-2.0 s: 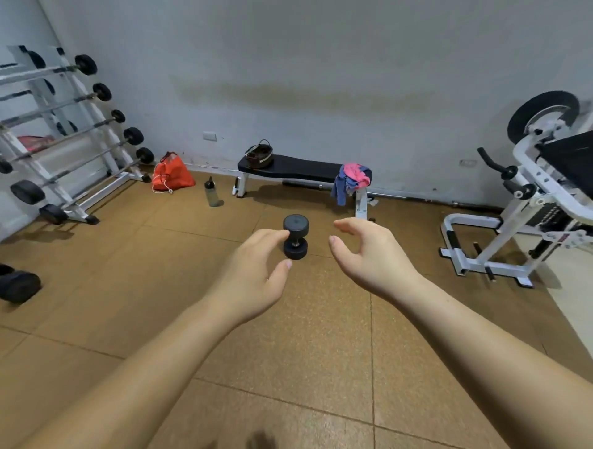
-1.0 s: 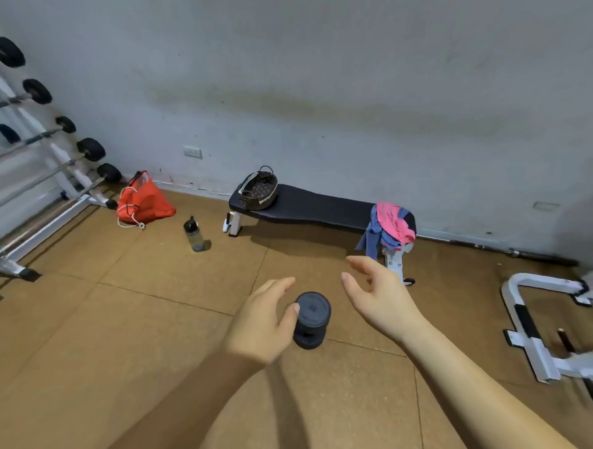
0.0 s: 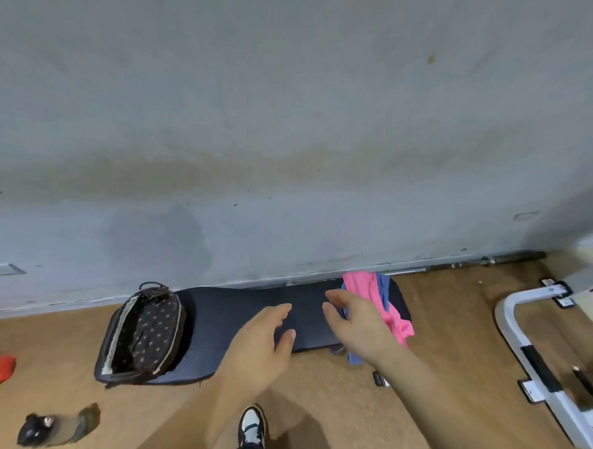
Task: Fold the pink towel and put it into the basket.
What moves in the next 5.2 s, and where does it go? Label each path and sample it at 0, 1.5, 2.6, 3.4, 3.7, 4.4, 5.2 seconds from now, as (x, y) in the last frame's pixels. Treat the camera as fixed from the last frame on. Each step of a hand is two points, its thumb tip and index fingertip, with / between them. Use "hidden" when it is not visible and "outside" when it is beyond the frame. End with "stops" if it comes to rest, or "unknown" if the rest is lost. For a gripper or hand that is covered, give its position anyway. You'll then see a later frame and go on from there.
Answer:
pink towel: (367, 292) (358, 307) (277, 344) (266, 328) (269, 332) (259, 328) (266, 323)
left hand: (291, 331)/(289, 302) (321, 306)/(322, 290) (226, 338)/(233, 337) (211, 296)/(213, 295) (238, 317)/(229, 306) (235, 328)/(222, 313) (302, 321)/(300, 306)
right hand: (325, 305)/(325, 291) (355, 277)/(354, 278) (313, 314)/(316, 314) (289, 287)/(283, 283) (279, 302)/(276, 296) (265, 326)/(269, 307) (326, 289)/(328, 290)

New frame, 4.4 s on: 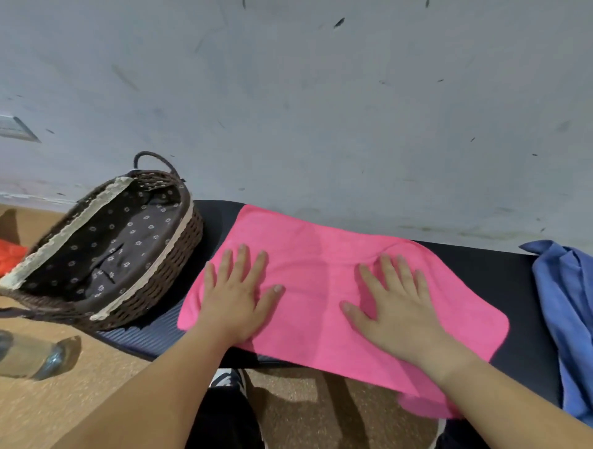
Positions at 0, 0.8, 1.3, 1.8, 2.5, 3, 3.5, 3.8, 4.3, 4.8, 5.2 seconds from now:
pink towel: (329, 301) (349, 293) (346, 297) (352, 293) (378, 307) (376, 305) (429, 315) (402, 306) (355, 311) (319, 308) (315, 307)
left hand: (278, 284)/(262, 249) (435, 315)/(427, 282) (440, 315)/(426, 263) (445, 302)/(413, 243) (561, 435)/(548, 391) (570, 411)/(556, 413) outside (489, 366)/(489, 369) (325, 323)/(305, 334) (264, 333)/(240, 347) (239, 310)/(211, 333)
right hand: (346, 300)/(358, 263) (516, 256)/(523, 261) (465, 321)/(478, 276) (506, 315)/(532, 277) (535, 305)/(554, 320) (509, 275)/(534, 290) outside/(583, 256) (528, 220)/(544, 258) (379, 218)/(383, 226) (305, 190)/(310, 199) (284, 222)/(286, 232)

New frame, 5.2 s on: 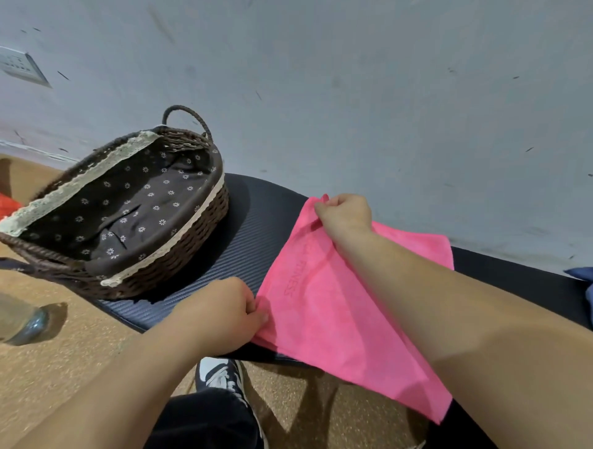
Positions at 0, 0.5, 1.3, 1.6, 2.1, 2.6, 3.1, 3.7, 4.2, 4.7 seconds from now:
pink towel: (347, 305) (351, 304) (357, 299) (397, 308) (423, 317) (445, 304) (459, 314) (462, 347) (453, 324) (426, 306)
left hand: (270, 298)/(235, 319) (260, 312)/(233, 314) (332, 315)/(291, 274) (401, 328)/(360, 272) (408, 313)/(386, 251) (430, 370)/(416, 318) (390, 362)/(388, 361) (349, 355)/(371, 362) (361, 267)/(362, 261) (342, 250)/(350, 255)
right hand: (321, 209)/(325, 220) (332, 217)/(327, 215) (386, 268)/(396, 239) (420, 295)/(454, 269) (450, 357)/(452, 301) (457, 332)/(461, 285) (486, 419)/(492, 370) (538, 408)/(562, 426) (524, 294)/(523, 295) (497, 275)/(496, 276)

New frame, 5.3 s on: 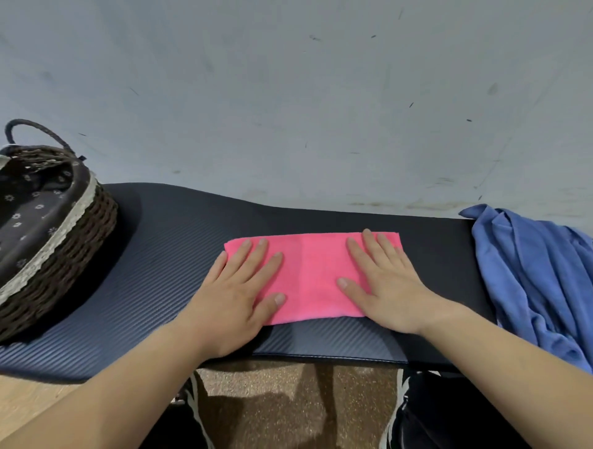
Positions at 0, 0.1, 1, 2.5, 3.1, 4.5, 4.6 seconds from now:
pink towel: (311, 276) (311, 276) (280, 273) (340, 284) (335, 284) (347, 286) (344, 285)
left hand: (280, 293)/(279, 248) (277, 290)/(279, 247) (228, 221)/(217, 235) (340, 295)/(325, 246) (315, 273)/(287, 273) (355, 292)/(338, 240) (353, 296)/(315, 270)
right hand: (341, 277)/(349, 236) (343, 276)/(351, 235) (320, 293)/(332, 245) (363, 256)/(376, 247) (345, 295)/(356, 237) (364, 256)/(357, 255) (357, 261)/(359, 258)

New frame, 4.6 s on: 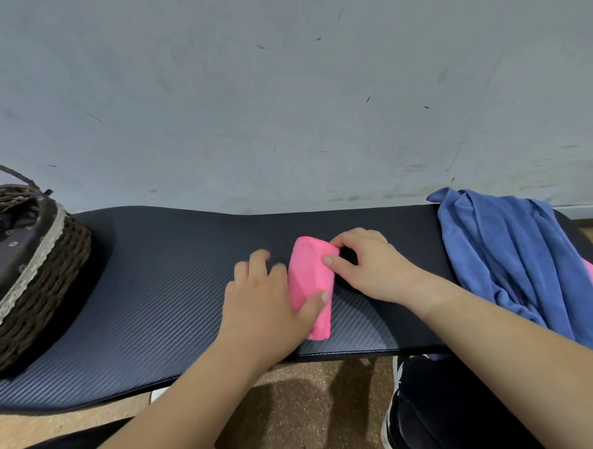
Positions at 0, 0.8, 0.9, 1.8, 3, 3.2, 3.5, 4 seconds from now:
pink towel: (312, 284) (228, 284) (189, 290) outside outside outside (17, 241) outside
left hand: (321, 293)/(285, 272) (229, 285)/(213, 249) (196, 282)/(175, 244) outside outside (28, 246)/(17, 228) (14, 252)/(32, 223) (21, 238)/(34, 223)
right hand: (324, 260)/(328, 255) (279, 274)/(284, 258) (255, 267)/(265, 262) outside outside outside (8, 235)/(4, 227) (6, 227)/outside

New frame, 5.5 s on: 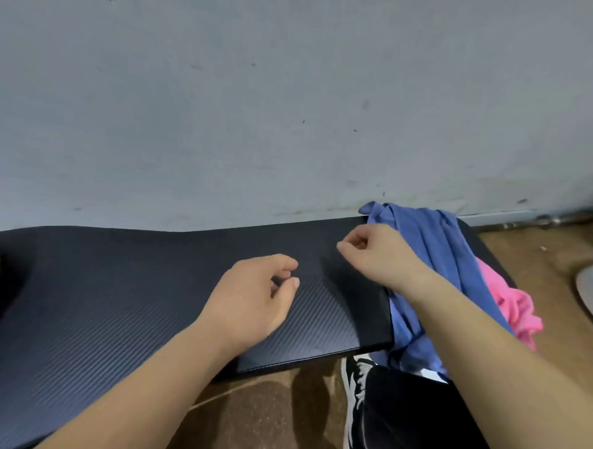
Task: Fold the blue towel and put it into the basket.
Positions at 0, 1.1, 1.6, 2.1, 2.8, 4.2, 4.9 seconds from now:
blue towel: (431, 273) (432, 289) (398, 282) (323, 272) (209, 262) (209, 384) (218, 289)
left hand: (294, 275)/(299, 254) (348, 283)/(352, 253) (315, 252)/(322, 212) (190, 211)/(191, 233) outside outside (68, 237)/(70, 224)
right hand: (340, 241)/(344, 252) (424, 243)/(429, 249) (341, 211)/(347, 226) (307, 246)/(303, 248) (284, 211)/(271, 228) (316, 263)/(314, 277) (289, 204)/(302, 215)

